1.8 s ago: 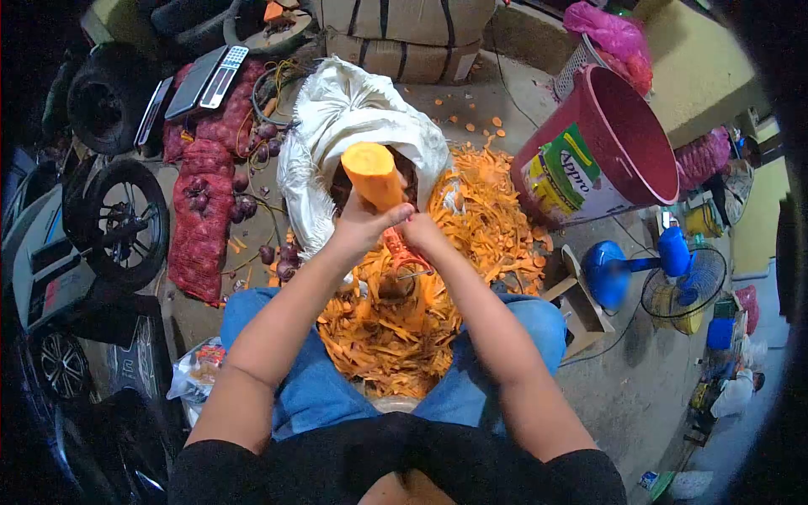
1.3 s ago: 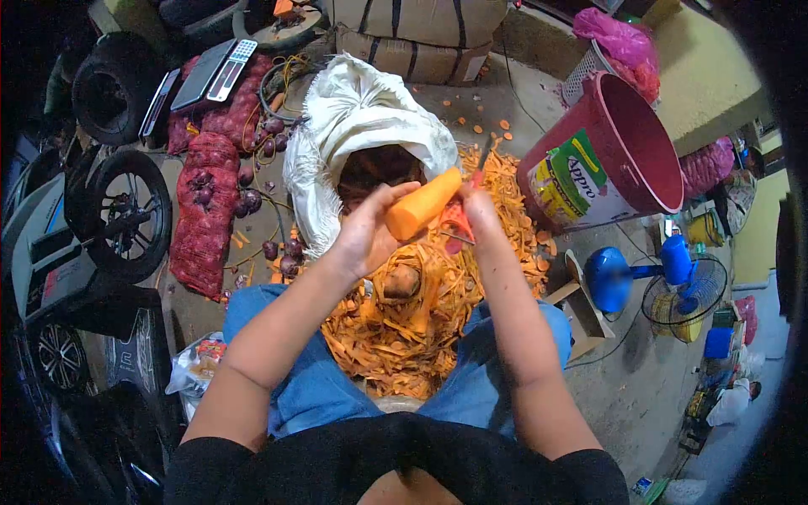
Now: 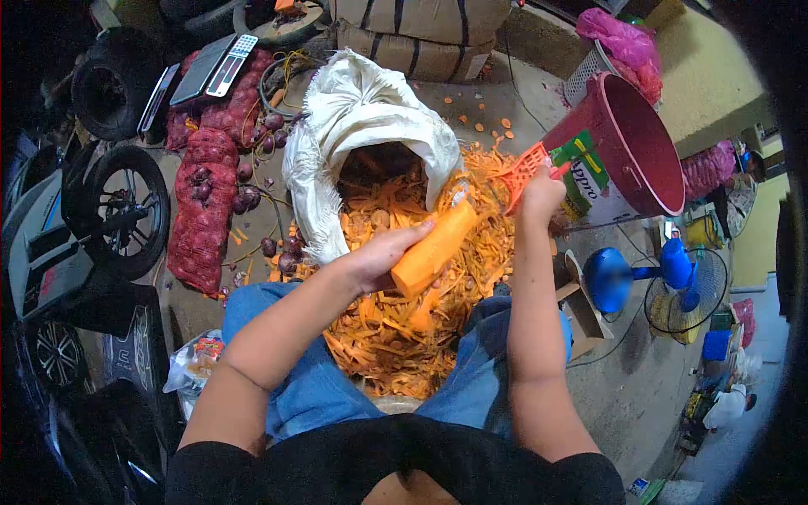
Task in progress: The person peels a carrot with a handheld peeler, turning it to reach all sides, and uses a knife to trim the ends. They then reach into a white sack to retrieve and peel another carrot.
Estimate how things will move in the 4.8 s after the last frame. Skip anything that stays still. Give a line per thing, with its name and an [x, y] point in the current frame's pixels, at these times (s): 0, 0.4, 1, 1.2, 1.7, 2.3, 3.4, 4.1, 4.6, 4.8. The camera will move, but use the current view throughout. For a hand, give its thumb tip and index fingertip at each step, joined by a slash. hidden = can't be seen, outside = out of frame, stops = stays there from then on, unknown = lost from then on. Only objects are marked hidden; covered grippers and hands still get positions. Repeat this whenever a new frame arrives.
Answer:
thick orange carrot: [434, 247] [421, 236] [419, 237] [433, 246] [428, 249] [440, 247] [412, 239] [429, 243] [413, 234] [414, 235]
orange plastic peeler: [515, 177] [440, 200] [436, 205] [509, 176] [499, 174] [515, 174] [435, 207] [515, 173] [426, 210] [426, 211]
red-handled knife: [561, 169] [489, 163] [485, 164] [554, 165] [544, 162] [557, 164] [490, 162] [560, 165] [475, 167] [477, 168]
left hand: [429, 221]/[447, 253] [417, 202]/[441, 221] [414, 199]/[439, 219] [430, 223]/[445, 243] [430, 221]/[442, 245] [433, 225]/[450, 249] [420, 202]/[440, 215] [427, 219]/[440, 239] [413, 203]/[435, 214] [412, 203]/[437, 213]
right hand: [539, 158]/[527, 172] [474, 161]/[469, 173] [461, 164]/[456, 172] [533, 155]/[528, 163] [528, 149]/[519, 155] [547, 153]/[536, 162] [465, 161]/[458, 173] [548, 150]/[538, 162] [450, 167]/[445, 178] [450, 168]/[444, 182]

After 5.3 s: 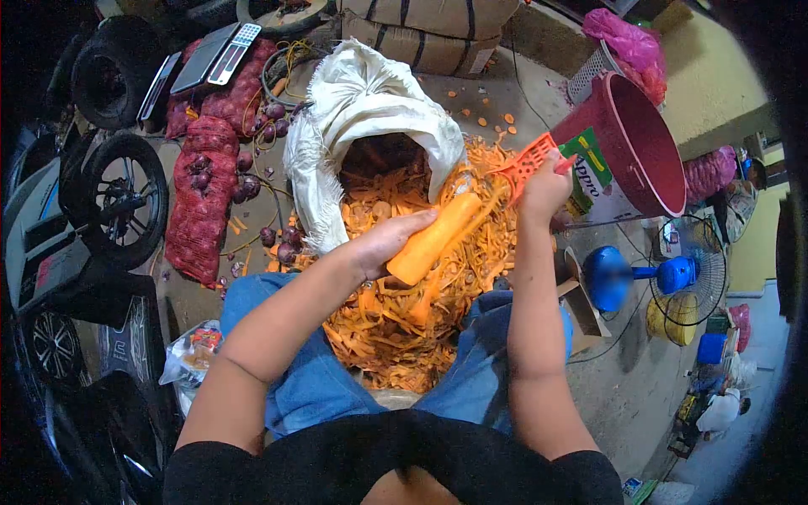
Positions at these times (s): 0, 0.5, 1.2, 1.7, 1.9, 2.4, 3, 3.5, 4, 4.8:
thick orange carrot: [433, 239] [418, 223] [414, 223] [433, 238] [421, 230] [429, 243] [425, 240] [417, 230] [428, 240] [421, 221]
orange plastic peeler: [521, 168] [433, 204] [430, 204] [516, 167] [510, 166] [505, 164] [455, 186] [428, 203] [512, 169] [473, 184]
red-handled knife: [566, 163] [484, 163] [481, 164] [559, 158] [563, 155] [551, 157] [503, 162] [479, 163] [561, 160] [530, 156]
left hand: [430, 209]/[444, 231] [412, 189]/[438, 201] [410, 187]/[436, 199] [432, 208]/[449, 224] [416, 201]/[433, 220] [426, 212]/[444, 231] [420, 202]/[442, 218] [410, 193]/[437, 207] [427, 211]/[445, 233] [415, 192]/[435, 213]
right hand: [549, 149]/[542, 156] [460, 163]/[455, 170] [457, 163]/[451, 171] [550, 145]/[541, 158] [540, 146]/[528, 153] [540, 145]/[534, 152] [490, 153]/[485, 163] [456, 162]/[450, 174] [546, 150]/[531, 159] [508, 147]/[499, 155]

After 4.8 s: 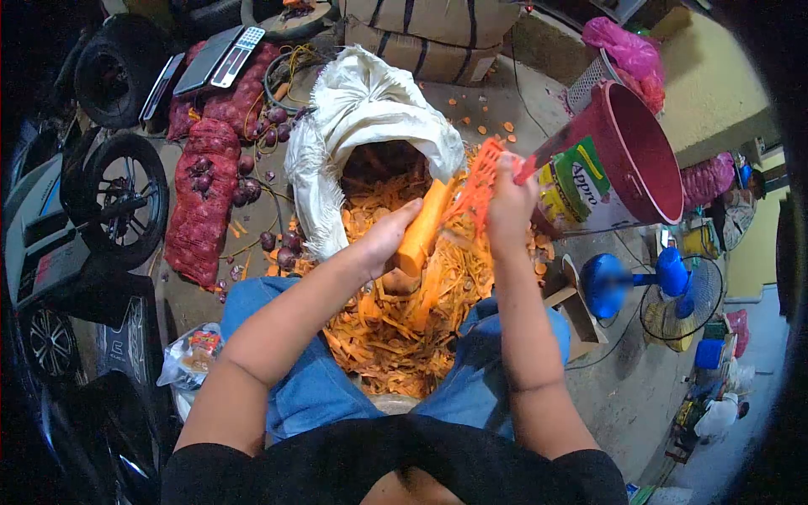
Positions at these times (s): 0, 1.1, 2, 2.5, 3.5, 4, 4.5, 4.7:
thick orange carrot: [423, 227] [425, 226] [601, 161] hidden hidden hidden hidden hidden
orange plastic peeler: [475, 192] [493, 241] [612, 234] [614, 234] [551, 229] [547, 233] [544, 230] [537, 234]
red-handled knife: [530, 165] [518, 203] [620, 250] [616, 245] [573, 210] [571, 212] [582, 212] [580, 215]
left hand: [418, 199]/[437, 220] [430, 245]/[423, 220] [591, 172]/[597, 153] [462, 157]/[454, 149] [374, 160]/[373, 150] [381, 164]/[379, 161] [398, 162]/[398, 160] [398, 162]/[411, 165]
right hand: [509, 156]/[500, 164] [503, 201]/[508, 210] [630, 234]/[620, 221] [629, 222]/[622, 226] [563, 201]/[555, 201] stops

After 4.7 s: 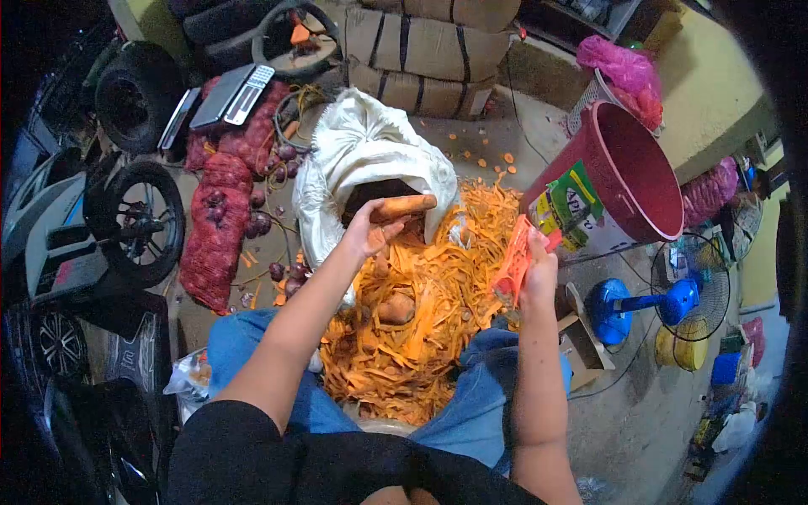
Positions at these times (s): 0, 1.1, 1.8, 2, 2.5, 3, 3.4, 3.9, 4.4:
slender orange carrot: [403, 206] [399, 244] [393, 233] [402, 241] [415, 253] [418, 245] [430, 267] [421, 261] [410, 244]
orange plastic peeler: [513, 260] [434, 216] [442, 209] [419, 225] [427, 227] [455, 213] [498, 205] [433, 222] [496, 194]
red-handled knife: [555, 239] [485, 187] [487, 186] [466, 188] [469, 196] [504, 191] [539, 195] [478, 199] [538, 181]
left hand: [384, 198]/[398, 200] [387, 229]/[415, 236] [382, 220]/[405, 230] [392, 223]/[416, 231] [409, 227]/[430, 236] [409, 228]/[431, 242] [420, 247]/[439, 270] [407, 236]/[429, 251] [401, 228]/[421, 246]
right hand: [535, 231]/[527, 229] [456, 184]/[441, 190] [466, 177]/[452, 183] [444, 188]/[435, 196] [452, 192]/[448, 200] [483, 183]/[472, 194] [527, 184]/[517, 194] [454, 194]/[449, 200] [527, 171]/[518, 172]

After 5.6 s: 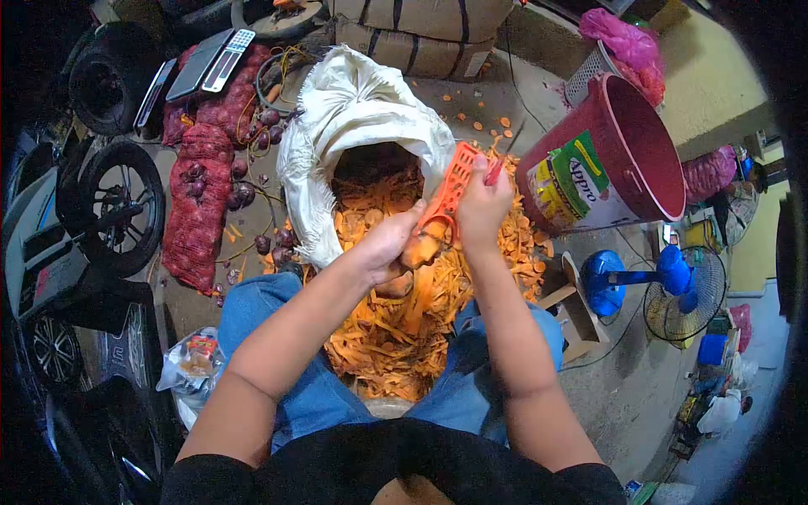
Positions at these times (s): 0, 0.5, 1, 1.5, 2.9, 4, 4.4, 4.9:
slender orange carrot: [429, 234] [423, 227] [444, 262] [426, 248] [438, 242] [445, 260] [419, 229] [428, 232]
orange plastic peeler: [449, 192] [487, 174] [522, 171] [465, 183] [529, 171] [522, 168] [433, 201] [516, 167]
red-handled knife: [499, 165] [541, 160] [566, 165] [521, 158] [572, 169] [564, 166] [495, 164] [566, 163]
left hand: [423, 200]/[447, 217] [418, 210]/[441, 225] [442, 231]/[453, 256] [422, 206]/[442, 228] [435, 218]/[453, 244] [442, 233]/[457, 257] [410, 193]/[440, 205] [425, 210]/[442, 230]
right hand: [479, 161]/[473, 172] [519, 149]/[503, 152] [546, 151]/[538, 159] [504, 152]/[493, 157] [553, 155]/[545, 164] [552, 153]/[545, 159] [469, 162]/[463, 168] [550, 153]/[539, 158]

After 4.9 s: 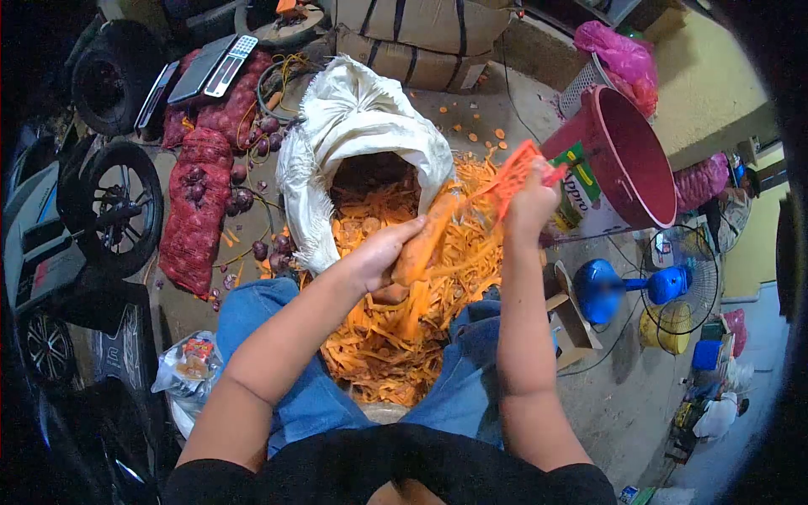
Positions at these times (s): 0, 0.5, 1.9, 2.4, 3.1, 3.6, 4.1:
slender orange carrot: [427, 237] [435, 252] [424, 237] [426, 233] [421, 227] [395, 198] [394, 201]
orange plastic peeler: [510, 177] [503, 178] [511, 177] [440, 202] [499, 177] [468, 210] [430, 238]
red-handled knife: [558, 173] [548, 173] [560, 174] [487, 173] [551, 161] [489, 182] [432, 202]
left hand: [424, 216]/[440, 236] [433, 226]/[448, 241] [420, 218]/[441, 234] [419, 206]/[446, 215] [425, 235]/[423, 223] [403, 215]/[397, 195] [396, 222]/[391, 203]
right hand: [543, 164]/[532, 168] [537, 160]/[528, 167] [543, 160]/[533, 162] [472, 165]/[466, 179] [530, 154]/[519, 161] [471, 182]/[470, 186] [437, 214]/[435, 206]

